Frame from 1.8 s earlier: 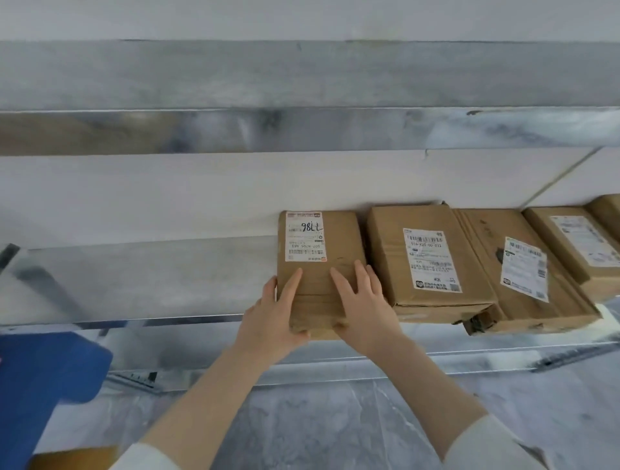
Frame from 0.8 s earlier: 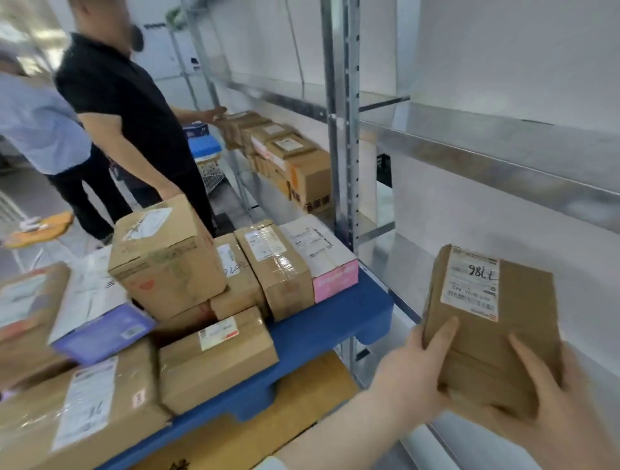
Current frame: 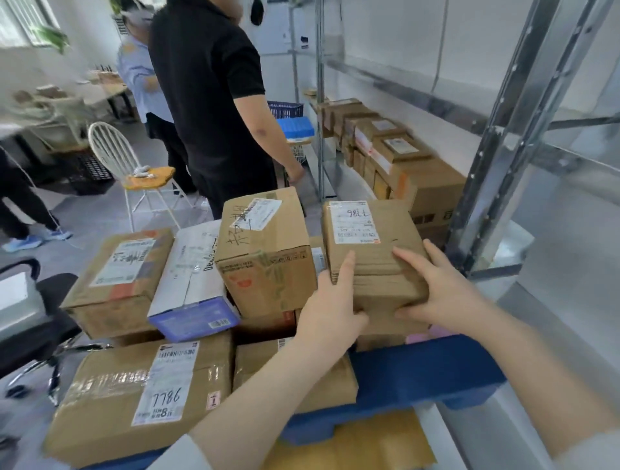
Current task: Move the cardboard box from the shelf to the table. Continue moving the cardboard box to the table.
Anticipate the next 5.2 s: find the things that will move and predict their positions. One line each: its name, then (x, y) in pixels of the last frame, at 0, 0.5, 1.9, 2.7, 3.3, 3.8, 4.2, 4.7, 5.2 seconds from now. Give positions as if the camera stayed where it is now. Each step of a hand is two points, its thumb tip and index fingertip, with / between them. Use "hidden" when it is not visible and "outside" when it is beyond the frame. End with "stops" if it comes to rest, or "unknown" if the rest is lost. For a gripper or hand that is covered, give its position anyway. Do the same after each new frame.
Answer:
small cardboard box with corner label marked 7786: (374, 257) (350, 249) hidden hidden (348, 247) stops
cardboard box with printed shipping label: hidden hidden hidden hidden outside (570, 362) (516, 282) (496, 275) (472, 267)
left hand: (364, 310)/(351, 246) (335, 288)/(323, 251) outside unknown
right hand: (393, 316)/(393, 245) (378, 289)/(372, 233) unknown

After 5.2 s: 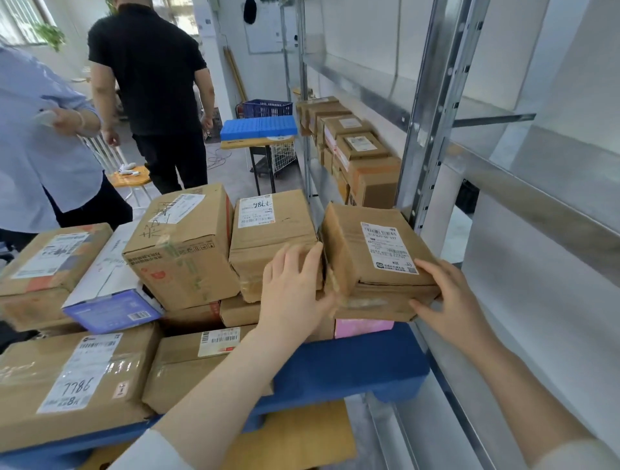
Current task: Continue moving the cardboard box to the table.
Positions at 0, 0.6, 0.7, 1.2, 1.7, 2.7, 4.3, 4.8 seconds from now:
small cardboard box with corner label marked 7786: (274, 235) (278, 235) (277, 235) (279, 242) (277, 254) stops
cardboard box with printed shipping label: (380, 262) (370, 247) stops
left hand: (333, 284)/(316, 239) (290, 273)/(300, 238) (291, 268)/(300, 239) (295, 270)/(303, 247) (357, 275)/(350, 229) (375, 275)/(361, 224) unknown
right hand: (410, 301)/(415, 258) (411, 285)/(407, 244) (409, 284)/(406, 243) (394, 285)/(397, 240) (389, 284)/(391, 237) (408, 287)/(418, 233) unknown

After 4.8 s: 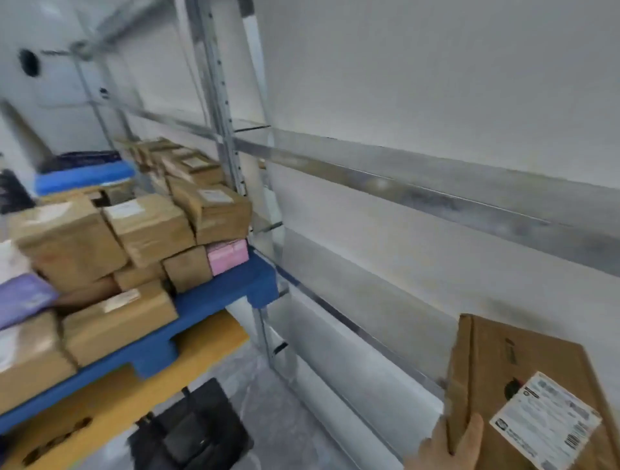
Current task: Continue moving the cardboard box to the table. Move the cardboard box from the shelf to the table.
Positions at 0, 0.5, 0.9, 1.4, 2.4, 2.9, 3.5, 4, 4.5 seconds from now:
flat cardboard box with slanted label: (416, 463) (148, 409) outside outside outside outside stops

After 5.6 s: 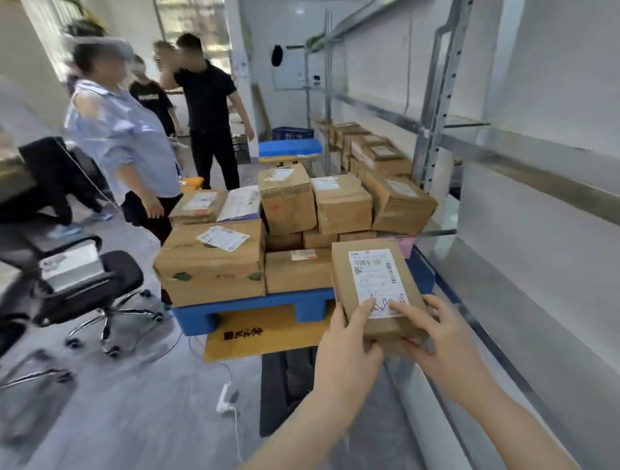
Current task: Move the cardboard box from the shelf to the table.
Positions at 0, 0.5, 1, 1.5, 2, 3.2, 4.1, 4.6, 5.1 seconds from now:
small narrow cardboard box with handwritten label: (376, 291) (320, 252) (300, 244) (298, 239) (298, 243) hidden hidden (299, 247) (299, 247)
left hand: (376, 342)/(375, 296) (331, 275)/(320, 249) (336, 255)/(318, 238) (320, 257)/(315, 238) (268, 266)/(255, 248) outside unknown
right hand: (400, 347)/(391, 306) (348, 270)/(331, 247) (334, 243)/(318, 236) (323, 254)/(316, 235) (323, 253)/(317, 234) unknown

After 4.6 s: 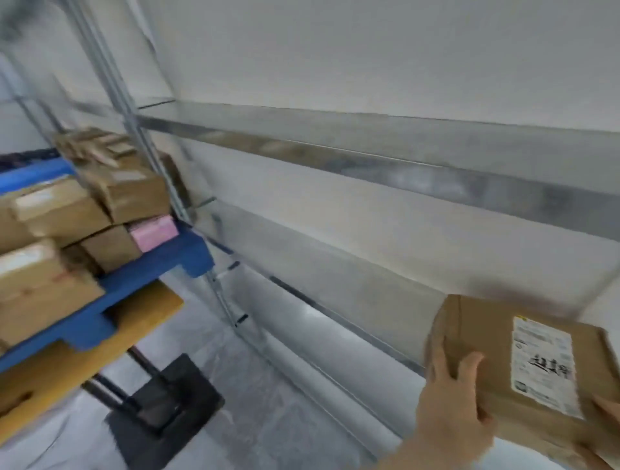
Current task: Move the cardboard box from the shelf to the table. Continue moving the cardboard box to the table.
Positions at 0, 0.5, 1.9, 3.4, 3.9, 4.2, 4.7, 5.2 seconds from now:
wide worn cardboard box with handwritten label: (478, 381) (238, 307) (78, 194) (134, 252) (119, 260) stops

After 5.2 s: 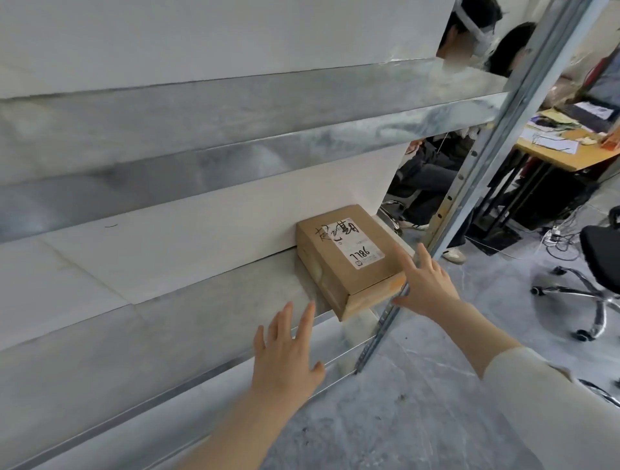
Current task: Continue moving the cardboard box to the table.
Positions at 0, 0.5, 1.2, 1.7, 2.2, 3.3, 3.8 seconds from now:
cardboard box with large handwriting and 7786: (354, 259) (324, 269) outside hidden hidden hidden hidden
left hand: (321, 354)/(307, 298) (321, 319)/(308, 273) outside unknown
right hand: (389, 301)/(397, 243) (355, 311)/(354, 264) outside unknown

